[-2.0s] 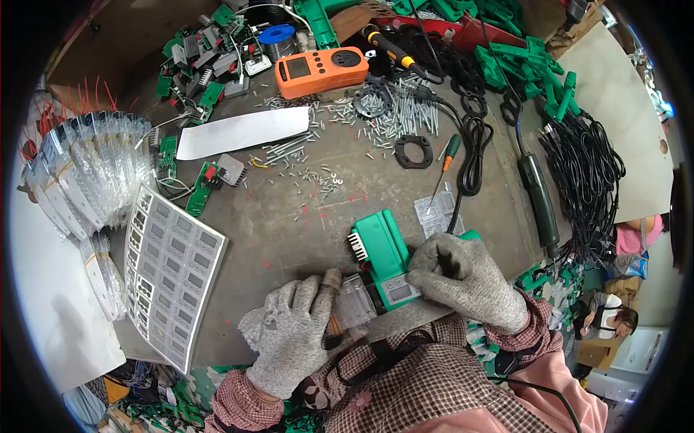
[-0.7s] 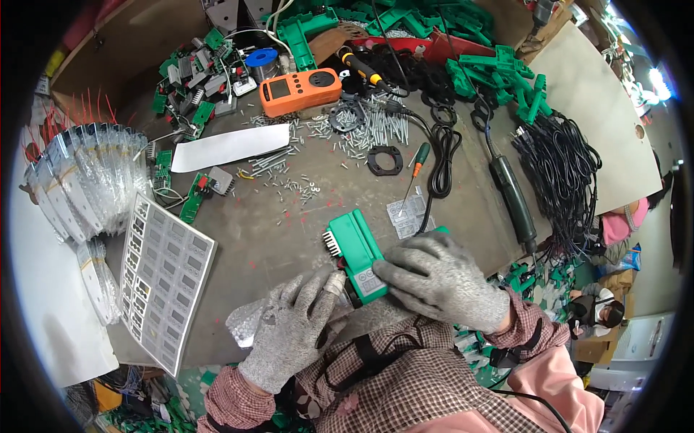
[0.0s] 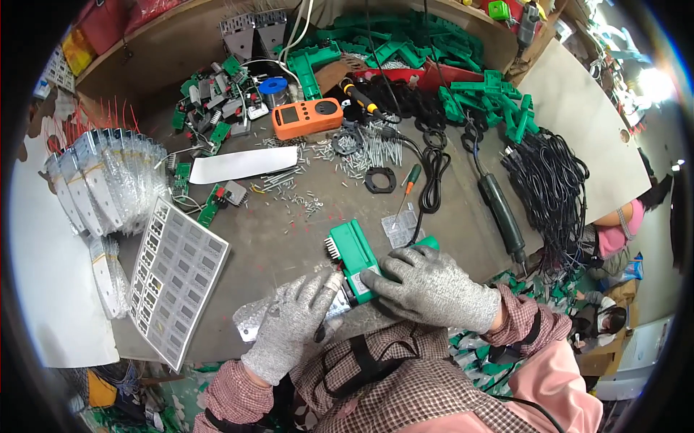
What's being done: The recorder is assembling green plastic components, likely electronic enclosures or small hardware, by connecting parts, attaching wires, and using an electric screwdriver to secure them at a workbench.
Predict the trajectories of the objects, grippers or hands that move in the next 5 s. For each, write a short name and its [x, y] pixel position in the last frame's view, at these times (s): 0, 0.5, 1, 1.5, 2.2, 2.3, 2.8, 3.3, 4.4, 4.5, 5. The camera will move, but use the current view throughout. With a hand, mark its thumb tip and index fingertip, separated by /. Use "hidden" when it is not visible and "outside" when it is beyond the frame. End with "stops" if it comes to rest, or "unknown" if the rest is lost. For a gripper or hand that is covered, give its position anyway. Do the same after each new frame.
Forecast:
green welding tool with wrapped metal plate and cord: [351, 276] [347, 277] [359, 298] [349, 280] [349, 282] stops
small orange and green screwdriver: [410, 185] [410, 185] [410, 185] hidden hidden hidden [371, 269] [380, 273] hidden hidden hidden
left hand: [333, 323]/[335, 273] [335, 318]/[313, 265] [339, 336]/[329, 296] [354, 324]/[347, 264] [355, 323]/[332, 248] [356, 325]/[336, 251] [361, 319]/[349, 252] [359, 324]/[338, 239] [355, 299]/[331, 227] [353, 301]/[334, 233] [336, 308]/[353, 251]
right hand: [387, 298]/[372, 273] [387, 292]/[367, 277] [426, 226]/[420, 218] [410, 194]/[403, 186] [397, 263]/[385, 250] [388, 261]/[375, 246] [399, 276]/[390, 266] [401, 289]/[393, 280] [388, 256]/[372, 250] [384, 250]/[367, 245] [393, 268]/[379, 261]

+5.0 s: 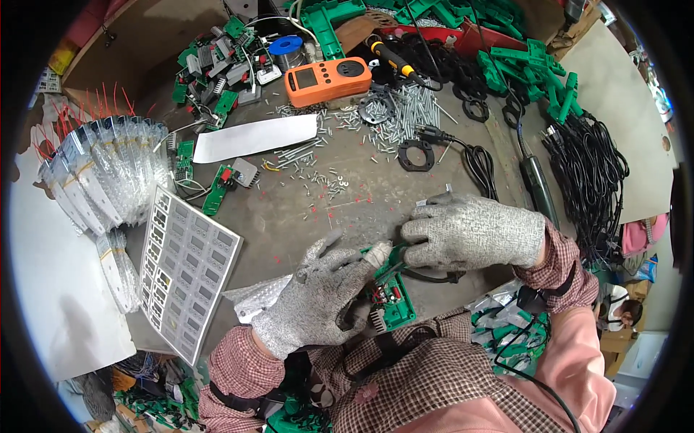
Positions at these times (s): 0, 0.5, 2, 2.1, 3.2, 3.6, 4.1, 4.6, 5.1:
green welding tool with wrapped metal plate and cord: [380, 284] [385, 281] [335, 284] [325, 278] [340, 274] [350, 270] [362, 269] [364, 263] [354, 263]
green plastic housing cover: hidden hidden hidden hidden [532, 92] [537, 181] [554, 192] [568, 189] [555, 195]
left hand: [362, 306]/[385, 246] [383, 299]/[401, 249] [412, 291]/[415, 247] [414, 289]/[415, 252] [419, 292]/[412, 248] [428, 296]/[412, 251] [434, 292]/[423, 247] [437, 288]/[428, 244] [432, 291]/[420, 245]
right hand: [428, 265]/[413, 257] [428, 258]/[409, 254] [463, 212]/[451, 194] [500, 92]/[496, 83] [556, 72]/[560, 78] [547, 152]/[540, 139] [553, 158]/[563, 152] [580, 167]/[600, 141] [580, 188]/[572, 170]

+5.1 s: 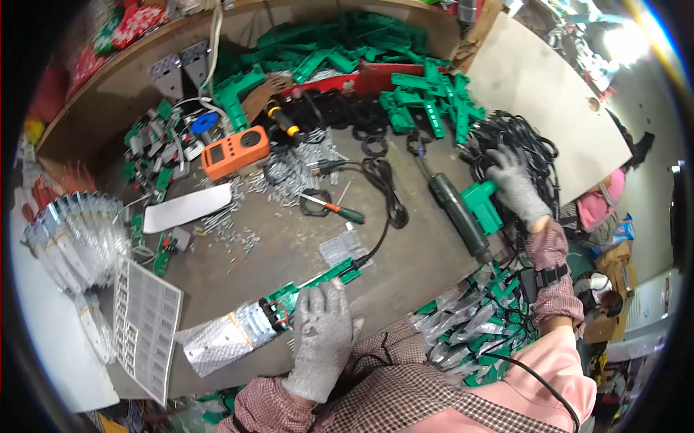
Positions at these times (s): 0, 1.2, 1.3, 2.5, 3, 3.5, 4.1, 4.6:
green plastic housing cover: [483, 201] [306, 304] stops
left hand: [357, 321]/[332, 281] [299, 360]/[306, 338] [299, 361]/[310, 338] [271, 203]/[265, 190] [249, 202]/[248, 197] [304, 363]/[318, 345] [259, 258]/[257, 231] [241, 229]/[250, 215]
right hand: [506, 186]/[493, 172] [324, 344]/[301, 274] [323, 346]/[302, 274] [280, 193]/[274, 186] [282, 191]/[283, 184] [335, 348]/[326, 339] [274, 213]/[266, 208] [272, 203]/[265, 196]

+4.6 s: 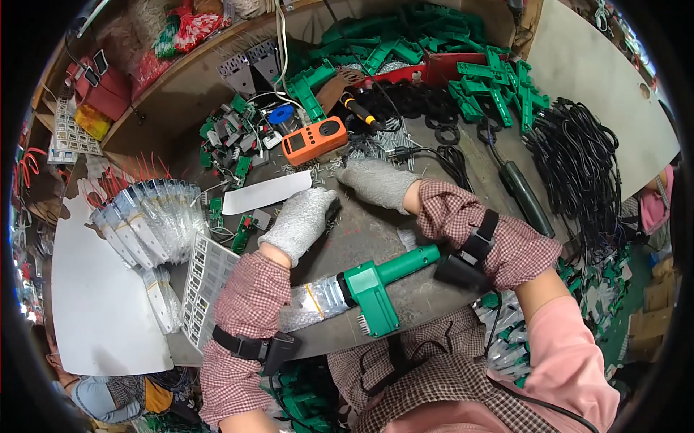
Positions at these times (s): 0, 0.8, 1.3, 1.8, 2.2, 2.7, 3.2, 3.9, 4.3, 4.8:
green welding tool with wrapped metal plate and cord: [356, 287] [368, 298] [354, 287] [356, 286] [363, 286] [355, 288] [355, 288] [355, 288] [367, 305] [379, 291]
green plastic housing cover: [376, 284] [378, 300] [374, 285] [376, 285] [379, 284] [377, 285] [377, 285] [377, 285] [381, 299] [393, 277]
long silver screw: hidden hidden hidden hidden hidden hidden [412, 198] [390, 287] hidden hidden
left hand: [321, 210]/[331, 197] [420, 249]/[420, 238] [336, 201]/[344, 189] [353, 234]/[354, 228] [352, 289]/[362, 267] [299, 208]/[300, 197] [292, 207]/[290, 197] [379, 242]/[377, 226] [383, 278]/[392, 260] [382, 289]/[392, 256]
right hand: [352, 187]/[346, 181] [427, 271]/[421, 253] [426, 279]/[422, 267] [424, 274]/[419, 254] [444, 238]/[442, 222] [436, 182]/[427, 171] [419, 213]/[405, 187] [418, 293]/[402, 283] [400, 298]/[390, 283] [525, 205]/[537, 180]

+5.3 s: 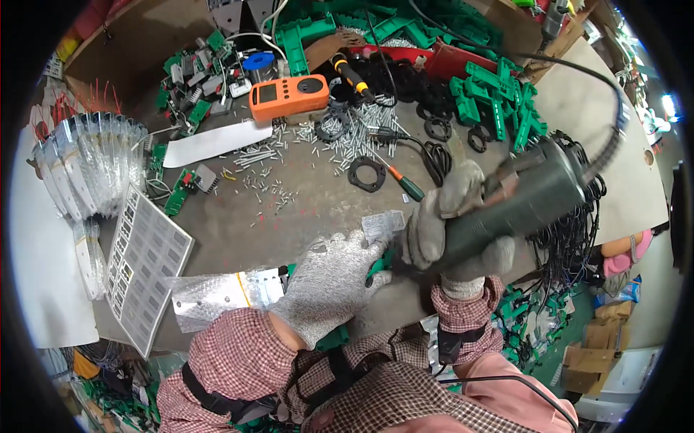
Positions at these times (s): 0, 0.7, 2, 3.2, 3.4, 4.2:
green welding tool with wrapped metal plate and cord: [309, 281] [298, 278] [312, 270] [308, 289] [298, 282] [291, 290]
green plastic housing cover: [369, 268] [370, 272] hidden [323, 301] [313, 300] [337, 328]
dark green electric screwdriver: [499, 213] [496, 204] [372, 427] [325, 205] [356, 234] [544, 342]
left hand: [386, 278]/[377, 248] [373, 284]/[373, 245] [390, 266]/[381, 253] [319, 304]/[306, 256] [310, 303]/[310, 255] [384, 269]/[393, 216]
right hand: [516, 256]/[447, 198] [542, 252]/[481, 194] [391, 423]/[343, 404] [387, 250]/[326, 171] [321, 266]/[301, 179] [598, 323]/[608, 275]

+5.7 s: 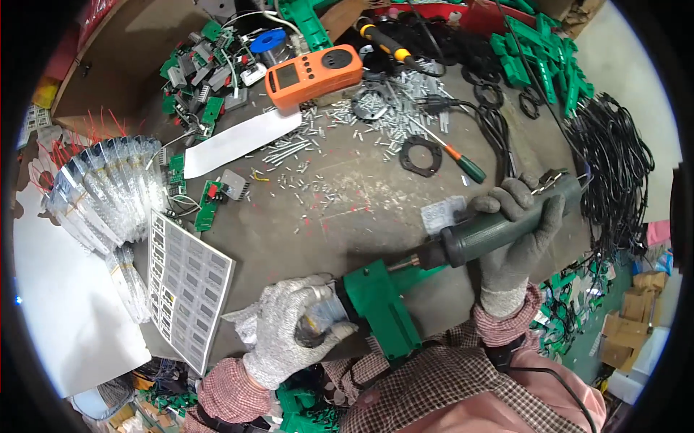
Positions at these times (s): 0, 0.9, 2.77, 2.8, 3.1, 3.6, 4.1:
green welding tool with wrapped metal plate and cord: [362, 292] [366, 295] outside stops
green plastic housing cover: [385, 294] [390, 291] outside stops
dark green electric screwdriver: [501, 225] [514, 242] [603, 214] stops
sheet of round green stickers: hidden hidden [434, 181] [428, 180] [286, 303] [298, 266] [273, 205]
left hand: [350, 329]/[325, 294] [351, 327]/[328, 286] [364, 323]/[359, 276] [364, 320]/[359, 285] [213, 294]/[198, 262] [306, 273]/[303, 233] [275, 241]/[263, 199]
right hand: [563, 197]/[536, 181] [562, 218]/[540, 207] [471, 157]/[471, 126] [479, 158]/[477, 123] [465, 382]/[430, 335] [334, 298]/[300, 296] [297, 216]/[301, 193]

